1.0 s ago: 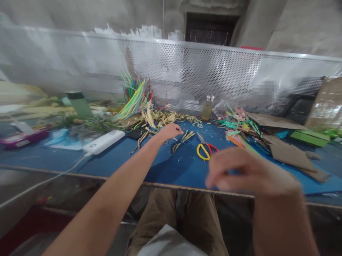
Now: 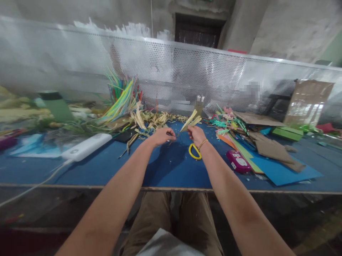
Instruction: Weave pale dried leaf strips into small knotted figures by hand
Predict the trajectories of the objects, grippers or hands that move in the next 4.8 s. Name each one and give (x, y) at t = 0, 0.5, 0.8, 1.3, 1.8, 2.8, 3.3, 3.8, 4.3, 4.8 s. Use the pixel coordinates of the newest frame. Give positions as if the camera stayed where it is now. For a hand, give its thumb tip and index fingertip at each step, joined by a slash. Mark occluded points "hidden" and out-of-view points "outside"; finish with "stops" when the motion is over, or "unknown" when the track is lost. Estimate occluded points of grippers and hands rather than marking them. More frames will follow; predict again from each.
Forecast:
knotted bunch of pale dried leaf strips: (188, 124) (195, 120) (185, 123) (183, 123) (183, 124) (183, 126) (182, 128) (178, 125) (170, 122) (164, 118)
left hand: (176, 140)/(174, 139) (163, 123)/(161, 129) (174, 126)/(174, 129) (175, 133)/(173, 134) (178, 135)/(177, 135) (180, 135)/(178, 138) (179, 133)/(176, 138) (179, 131)/(176, 133) (174, 128)/(170, 129) (172, 126)/(168, 126)
right hand: (187, 126)/(188, 129) (195, 122)/(196, 124) (187, 123)/(188, 125) (184, 122)/(185, 126) (184, 123)/(184, 127) (178, 129)/(182, 132) (178, 129)/(183, 132) (177, 130)/(178, 131) (178, 130)/(180, 133) (172, 142)/(172, 145)

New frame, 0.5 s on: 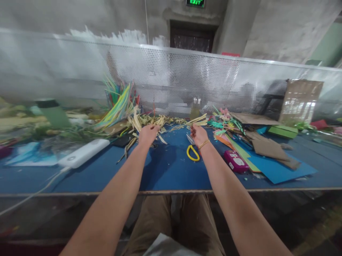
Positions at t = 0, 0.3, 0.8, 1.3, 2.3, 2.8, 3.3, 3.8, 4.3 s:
knotted bunch of pale dried leaf strips: (192, 122) (182, 126) (181, 126) (180, 126) (181, 128) (180, 131) (175, 128) (167, 125) (162, 122)
left hand: (161, 126)/(159, 132) (171, 129)/(172, 131) (173, 135)/(171, 137) (176, 137)/(175, 137) (178, 138)/(176, 140) (177, 135)/(174, 141) (176, 134)/(173, 136) (172, 131)/(168, 132) (170, 128)/(166, 129)
right hand: (193, 124)/(193, 126) (184, 125)/(185, 127) (182, 125)/(182, 128) (181, 125)/(182, 129) (176, 132)/(180, 135) (175, 132)/(181, 134) (175, 132)/(176, 133) (176, 132)/(178, 135) (170, 145)/(170, 147)

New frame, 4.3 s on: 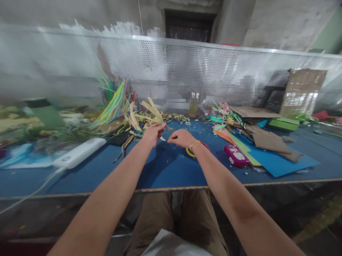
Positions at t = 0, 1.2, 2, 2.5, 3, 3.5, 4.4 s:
knotted bunch of pale dried leaf strips: (159, 118) (162, 121) (164, 119) (166, 119) (163, 121) (158, 119) (165, 121)
scissors with yellow and red handles: (193, 147) (193, 147) (193, 147) (193, 147) (193, 144) (196, 141) (191, 138)
left hand: (167, 125)/(164, 125) (173, 130)/(170, 132) (170, 128)/(168, 130) (167, 127)/(167, 126) (165, 129)/(165, 127) (163, 129)/(163, 128) (167, 129)/(165, 129)
right hand: (168, 142)/(168, 144) (173, 131)/(173, 133) (175, 130)/(175, 134) (172, 131)/(171, 134) (194, 147)/(194, 143) (198, 143)/(195, 138) (186, 139)/(191, 143)

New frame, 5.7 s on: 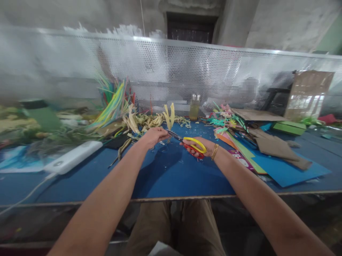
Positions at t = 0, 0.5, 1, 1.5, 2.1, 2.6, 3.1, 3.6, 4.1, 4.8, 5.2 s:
knotted bunch of pale dried leaf strips: (169, 124) (170, 124) (163, 121) (163, 122) (169, 120) (187, 118) (183, 116) (171, 122) (176, 124) (180, 123) (176, 126)
scissors with yellow and red handles: (188, 142) (189, 142) (203, 137) (204, 144) (208, 144) stops
left hand: (169, 134)/(167, 133) (169, 134)/(167, 134) (164, 131)/(165, 129) (166, 131)/(167, 130) (167, 131)/(166, 130) (151, 124)/(150, 124) (152, 128)/(147, 122) (175, 132)/(172, 136) (176, 135)/(173, 138) (179, 136)/(179, 136) (174, 133)/(174, 134)
right hand: (182, 142)/(182, 146) (183, 143)/(182, 146) (199, 135)/(200, 135) (198, 139)/(201, 140) (171, 138)/(172, 140) (184, 130)/(186, 135) (184, 131)/(185, 135) (176, 138)/(177, 141) (176, 133)/(177, 131) (178, 130)/(179, 133) (175, 133)/(176, 134)

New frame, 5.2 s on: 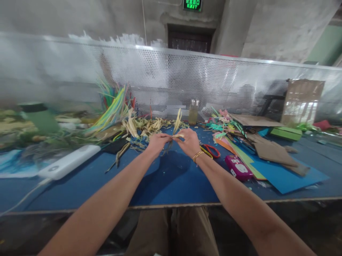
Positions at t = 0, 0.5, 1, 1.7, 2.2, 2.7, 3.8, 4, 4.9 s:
right hand: (174, 137)/(175, 139) (178, 133)/(176, 131) (180, 130)/(182, 131) (176, 136)/(177, 137) (173, 138)/(170, 134) (177, 132)/(178, 132) (176, 135)/(177, 135) (176, 135)/(175, 136) (178, 133)/(175, 132)

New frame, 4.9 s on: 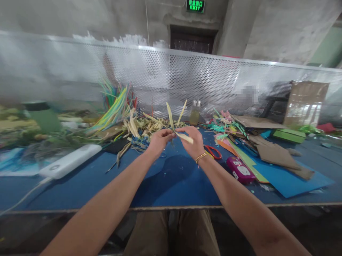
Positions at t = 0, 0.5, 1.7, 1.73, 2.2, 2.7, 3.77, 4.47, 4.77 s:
knotted bunch of pale dried leaf strips: (175, 131) (176, 131) (171, 129) (171, 129) (177, 134) (180, 132) (177, 136) (186, 131) (185, 131)
right hand: (180, 134)/(177, 133) (178, 134)/(179, 135) (186, 132)/(182, 128) (186, 132)/(182, 130) (175, 140)/(174, 141) (182, 137)/(182, 136) (180, 138)/(181, 139) (185, 135)/(184, 138) (184, 135)/(185, 140)

